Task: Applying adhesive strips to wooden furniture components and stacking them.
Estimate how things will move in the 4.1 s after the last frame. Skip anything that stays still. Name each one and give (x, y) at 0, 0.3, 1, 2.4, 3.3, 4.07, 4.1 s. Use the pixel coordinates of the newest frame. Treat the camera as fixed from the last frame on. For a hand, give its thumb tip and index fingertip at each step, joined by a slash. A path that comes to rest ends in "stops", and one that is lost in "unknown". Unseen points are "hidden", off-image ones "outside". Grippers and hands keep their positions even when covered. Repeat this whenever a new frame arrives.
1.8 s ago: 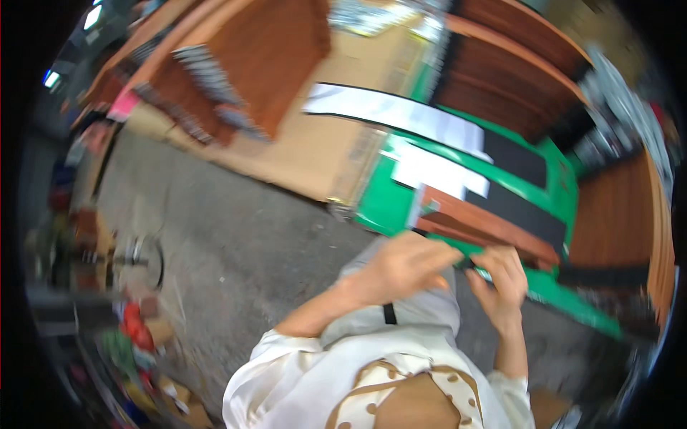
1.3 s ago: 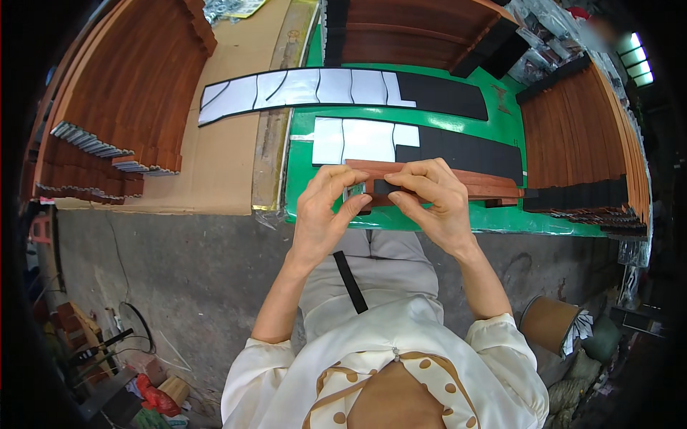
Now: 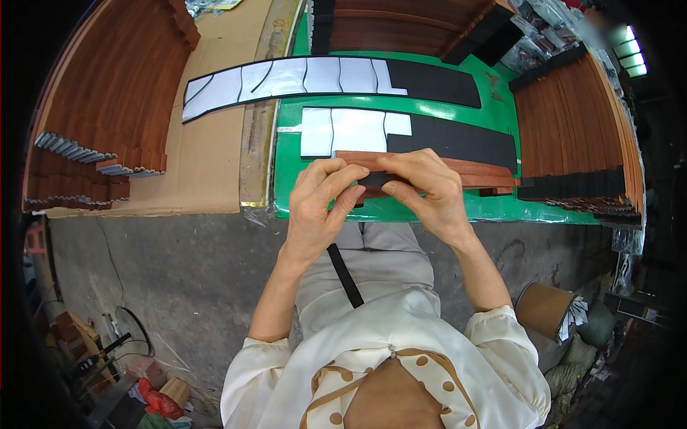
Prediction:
bundle of wooden slats: (440, 173) (440, 173) (441, 182) (422, 175) (437, 210) (417, 192) (419, 191)
black adhesive foam strip: (374, 179) (379, 178) (346, 184) hidden hidden hidden hidden
left hand: (361, 191)/(361, 170) (358, 188)/(370, 174) (326, 181)/(329, 178) (350, 177)/(332, 175) (344, 251)/(298, 179) (327, 227)/(303, 151) (333, 228)/(302, 149)
right hand: (387, 189)/(384, 167) (397, 194)/(391, 178) (528, 180)/(524, 175) (501, 174)/(491, 174) (516, 224)/(516, 178) (475, 219)/(495, 170) (475, 219)/(496, 169)

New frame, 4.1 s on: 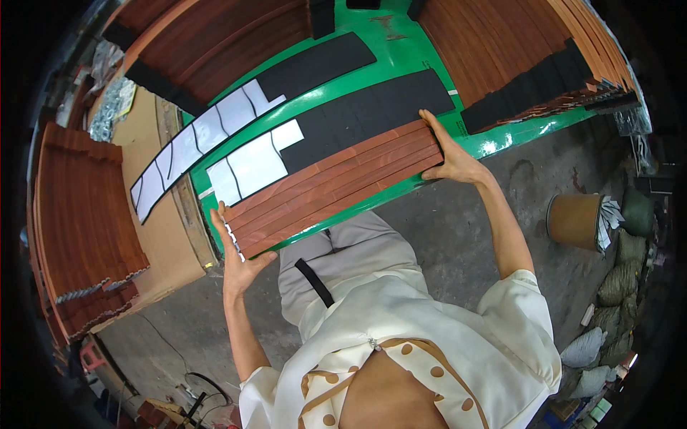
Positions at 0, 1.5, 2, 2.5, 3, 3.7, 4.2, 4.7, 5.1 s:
bundle of wooden slats: (335, 184) (230, 10) outside outside outside outside outside outside outside
tall stack of padded wooden slats: (223, 48) (223, 48) (223, 48) (223, 48) (223, 48) (223, 48) (223, 48) (203, 16) (203, 16)
left hand: (276, 255)/(215, 206) (71, 148)/(89, 123) (98, 47)/(110, 57) (100, 47)/(117, 61) (104, 41)/(121, 62) (92, 56)/(125, 45) (207, 114)/(191, 109) (219, 108)/(202, 107) (212, 113)/(200, 107)
right hand: (424, 178)/(422, 113) outside outside outside outside outside (352, 28)/(358, 24) (356, 33)/(363, 28) (350, 34)/(363, 26)

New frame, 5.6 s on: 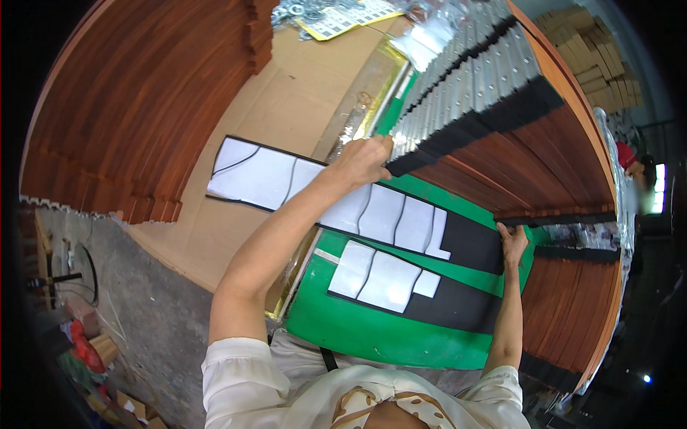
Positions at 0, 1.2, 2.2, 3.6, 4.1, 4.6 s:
bundle of wooden slats: (577, 139) (578, 123) (541, 84) (560, 84) stops
tall stack of padded wooden slats: (515, 150) (512, 129) (512, 110) (502, 181) stops
single wooden slat: hidden hidden hidden (137, 8) outside (329, 110)
left hand: (385, 178)/(382, 149) (401, 148)/(397, 133) (403, 123)/(399, 102) (408, 161)/(419, 139) (124, 34)/(110, 12) (372, 294)/(342, 161)
right hand: (498, 224)/(507, 227) (504, 208)/(513, 211) (499, 185)/(511, 190) (492, 208)/(492, 198) (482, 262)/(478, 254) (471, 339)/(470, 324)

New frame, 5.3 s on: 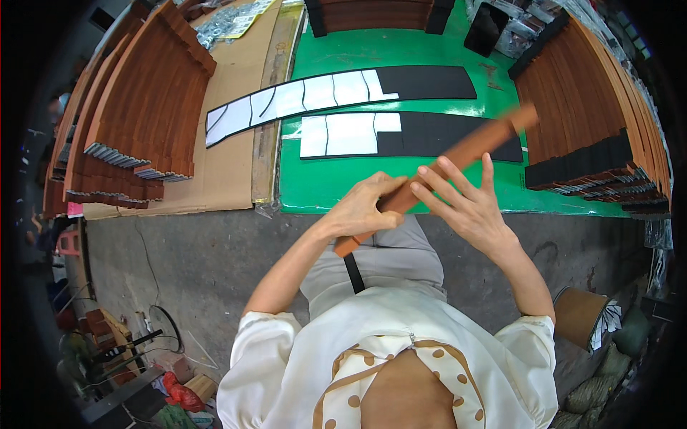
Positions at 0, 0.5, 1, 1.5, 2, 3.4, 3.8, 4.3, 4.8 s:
single wooden slat: (440, 174) (402, 176) (388, 170) stops
black adhesive foam strip: hidden hidden (388, 138) (394, 138) (464, 113) (473, 201) (460, 216) (433, 220) (428, 203)
left hand: (398, 220)/(401, 177) (355, 187)/(358, 169) (345, 139)/(366, 132) (343, 143)/(368, 144) (340, 132)/(355, 126) (454, 207)/(460, 198) (439, 222)/(446, 213) (424, 230)/(426, 216) (417, 207)/(422, 201)
right hand: (438, 200)/(423, 184) (414, 184)/(410, 167) (391, 143)/(380, 132) (392, 143)/(388, 136) (477, 107)/(470, 102) (489, 203)/(479, 196) (476, 225)/(482, 206) (440, 231)/(441, 213) (430, 205)/(433, 193)

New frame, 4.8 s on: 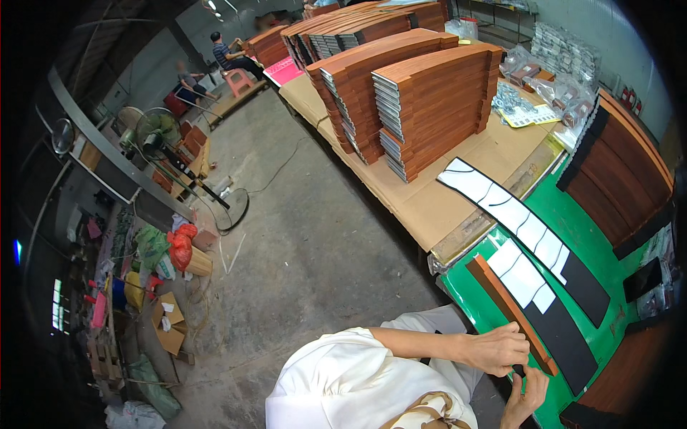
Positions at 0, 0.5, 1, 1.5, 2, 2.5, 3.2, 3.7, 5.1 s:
black adhesive foam strip: (518, 369) (515, 379) (560, 375) (547, 367) (546, 365) (546, 366) (545, 365) (547, 366) (535, 369)
left hand: (511, 365)/(518, 365) (504, 379)/(517, 373) (536, 346)/(549, 334) (538, 366)/(544, 357) (538, 366)/(545, 355) (538, 366)/(544, 355) (538, 366)/(546, 357) (540, 363)/(545, 357) (543, 360)/(540, 358)
right hand: (517, 371)/(527, 366) (512, 387)/(522, 381) (552, 383)/(563, 377) (546, 375)/(555, 366) (545, 373)/(553, 365) (545, 374)/(553, 365) (545, 373)/(552, 365) (546, 376)/(555, 368) (548, 364)/(555, 364)

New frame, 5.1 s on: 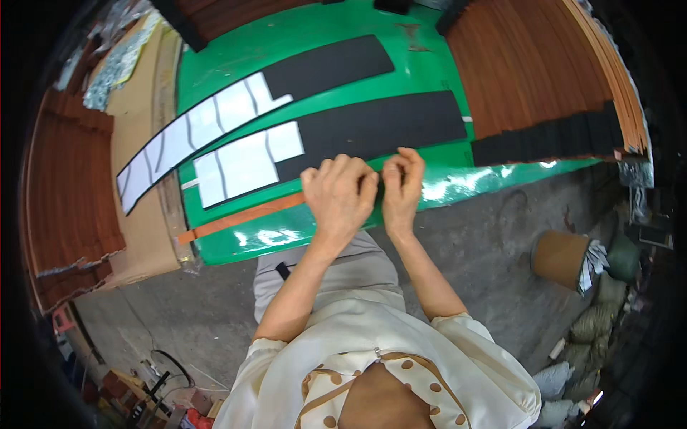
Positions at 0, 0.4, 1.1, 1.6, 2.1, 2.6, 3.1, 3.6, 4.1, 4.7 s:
single wooden slat: (288, 202) (302, 196) (288, 195) (292, 190) (293, 191) (294, 191) (297, 188) (298, 193) stops
black adhesive foam strip: (380, 187) (408, 174) (385, 170) (386, 167) (389, 170) (390, 170) (396, 167) stops
left hand: (372, 175)/(366, 178) (375, 179)/(384, 170) (369, 170)/(363, 163) (372, 167)/(369, 161) (374, 169)/(373, 163) (376, 172)/(373, 165) (383, 166)/(377, 164) (384, 175)/(383, 163) (383, 180)/(378, 169) (382, 179)/(376, 167)
right hand: (387, 165)/(397, 151) (426, 158)/(418, 146) (400, 171)/(398, 159) (398, 170)/(397, 157) (402, 175)/(400, 158) (405, 174)/(402, 159) (407, 173)/(405, 157) (408, 172)/(404, 155) (410, 176)/(406, 160) (414, 171)/(407, 160)

